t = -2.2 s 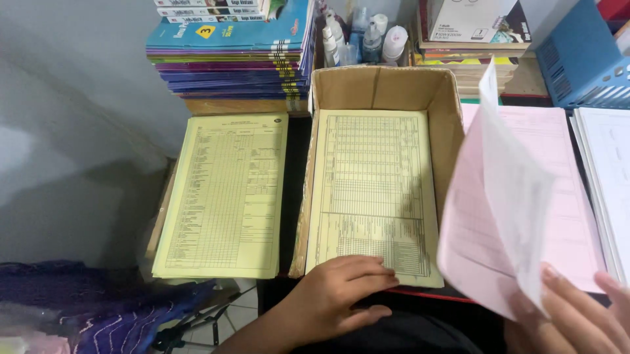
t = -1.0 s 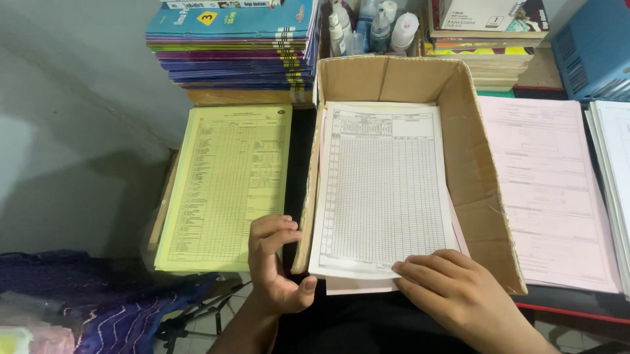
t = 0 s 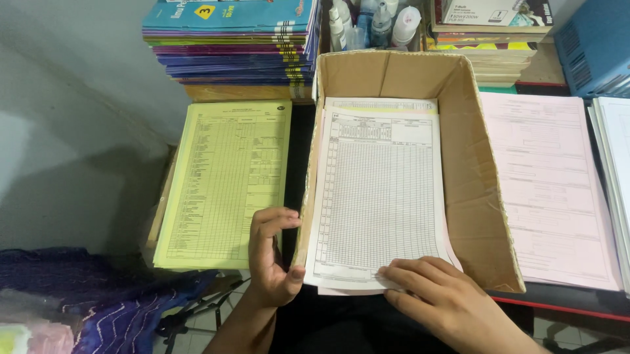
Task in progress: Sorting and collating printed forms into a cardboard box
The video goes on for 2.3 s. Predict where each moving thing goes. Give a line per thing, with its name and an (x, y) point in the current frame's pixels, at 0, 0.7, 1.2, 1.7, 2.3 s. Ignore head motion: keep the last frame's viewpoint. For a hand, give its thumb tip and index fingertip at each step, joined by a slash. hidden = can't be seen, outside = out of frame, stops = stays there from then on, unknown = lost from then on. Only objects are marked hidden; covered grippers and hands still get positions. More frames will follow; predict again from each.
white grid form paired with pink sheet: (379, 197) (378, 194) (379, 182) stops
left hand: (299, 269)/(296, 223) (292, 268)/(292, 219) (287, 276)/(293, 207) (291, 288)/(296, 196) (348, 282)/(289, 219)
right hand: (402, 303)/(389, 293) (378, 293)/(360, 260) (401, 318)/(393, 295) (535, 261)/(500, 200) (546, 278)/(541, 207)

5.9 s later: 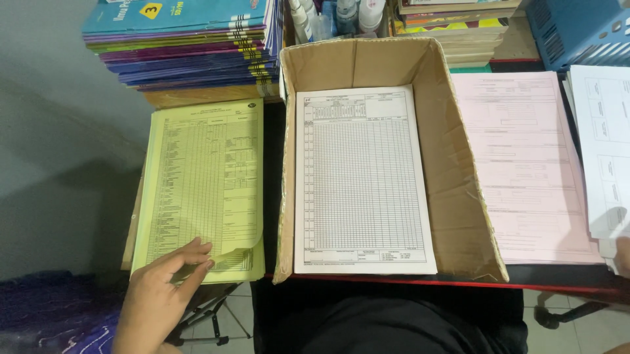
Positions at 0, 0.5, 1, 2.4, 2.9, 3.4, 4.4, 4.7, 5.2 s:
yellow checklist form: (202, 185) (202, 184) (202, 184) (202, 184) (202, 183) (203, 182) (203, 184) (203, 182) (181, 184)
white form with boxed sections: hidden hidden (600, 134) hidden hidden (598, 123) (538, 162) (518, 113) (522, 153)
pink printed form: (527, 164) (527, 164) (527, 164) (527, 164) (527, 164) (527, 164) (515, 238) (549, 180) (503, 205)
left hand: (208, 266)/(211, 266) (209, 266)/(211, 264) (209, 267)/(211, 262) (209, 266)/(211, 260) (209, 266)/(212, 261) (209, 263)/(211, 261) (209, 265)/(210, 261) (203, 264)/(198, 258) (190, 256)/(174, 271)

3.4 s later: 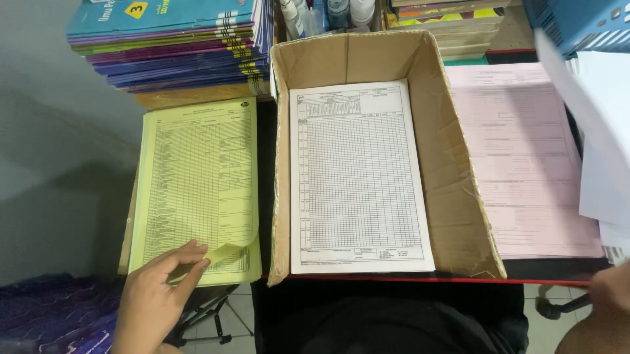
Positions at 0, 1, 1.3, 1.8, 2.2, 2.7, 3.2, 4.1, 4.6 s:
yellow checklist form: (197, 183) (196, 186) (196, 184) (168, 188) (324, 186) (351, 168) (354, 177) hidden hidden
white form with boxed sections: (596, 113) (535, 154) (515, 104) (520, 145) (518, 141) (517, 145) (491, 61) (361, 183) (351, 189)
pink printed form: (517, 159) (512, 232) (546, 173) (500, 199) (499, 196) (497, 197) (543, 149) (310, 241) (342, 99)
left hand: (205, 265)/(206, 262) (204, 267)/(205, 263) (198, 266)/(193, 260) (182, 260)/(165, 275) (380, 266)/(384, 266) (382, 253)/(384, 253) (375, 271)/(383, 254) (347, 338)/(359, 313) outside
right hand: (586, 237)/(592, 216) (534, 243)/(530, 232) (570, 216)/(576, 238) (508, 212)/(514, 218) (504, 211)/(510, 215) (503, 211)/(505, 215) (626, 258)/(618, 247) (339, 283)/(338, 254) (348, 279)/(323, 255)

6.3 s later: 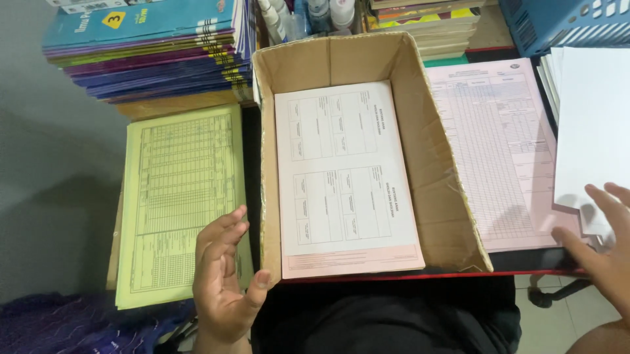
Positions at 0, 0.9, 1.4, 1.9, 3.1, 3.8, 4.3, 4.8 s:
blank white sheet: (594, 128) hidden hidden (544, 125) (497, 151) (496, 141) (490, 151) (488, 169)
left hand: (264, 270)/(242, 228) (199, 288)/(186, 257) (216, 290)/(201, 250) (217, 290)/(200, 251) (218, 296)/(202, 252) (222, 296)/(204, 254) (206, 287)/(213, 275) (197, 274)/(197, 266)

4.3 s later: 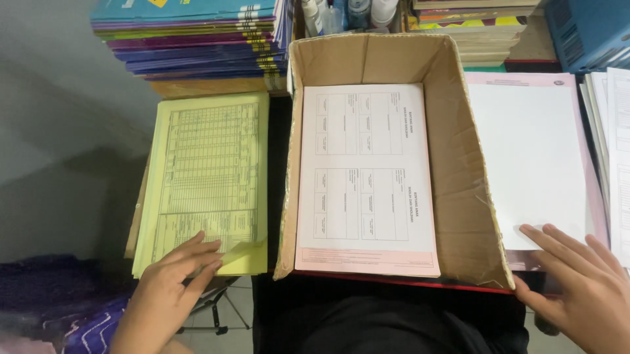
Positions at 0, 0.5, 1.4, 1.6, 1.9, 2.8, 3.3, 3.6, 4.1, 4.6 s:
yellow table form: (205, 182) (206, 182) (209, 179) (199, 171) (216, 167) (368, 175) (368, 179) (364, 180) stops
blank white sheet: (532, 165) (532, 179) (538, 176) (533, 132) (535, 120) (529, 118) (537, 139) (568, 143) (552, 194) (364, 173)
pink grid form: (586, 167) (586, 167) (523, 255) (546, 193) (554, 181) (539, 189) (526, 195) (552, 183) (527, 256) (421, 166)
left hand: (219, 270)/(225, 259) (212, 256)/(212, 248) (212, 250)/(207, 232) (160, 229)/(144, 235) (267, 267)/(264, 267) (399, 282)/(412, 269) (380, 292)/(393, 257) (371, 279)/(376, 231) (381, 293)/(388, 242) outside/(352, 345)
right hand: (516, 278)/(527, 260) (534, 270)/(539, 273) (542, 265)/(543, 258) (585, 238)/(584, 243) (580, 223)/(581, 233) (562, 228)/(561, 235) (549, 229)/(546, 236) (594, 228)/(584, 231) (578, 270)/(558, 250) (374, 266)/(376, 263)

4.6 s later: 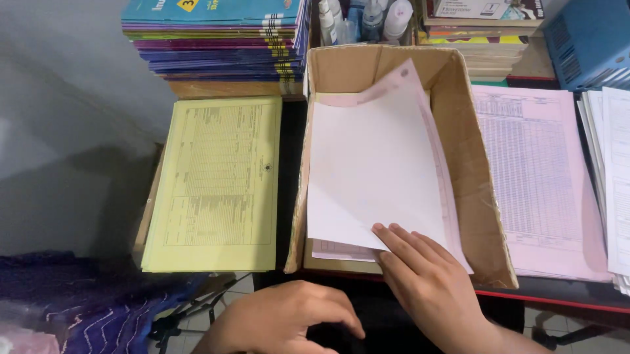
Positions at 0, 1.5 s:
pink grid form: (433, 167) (345, 256)
left hand: outside/(361, 337) (274, 274)/(265, 228)
right hand: (383, 263)/(385, 260) (380, 284)/(361, 239)

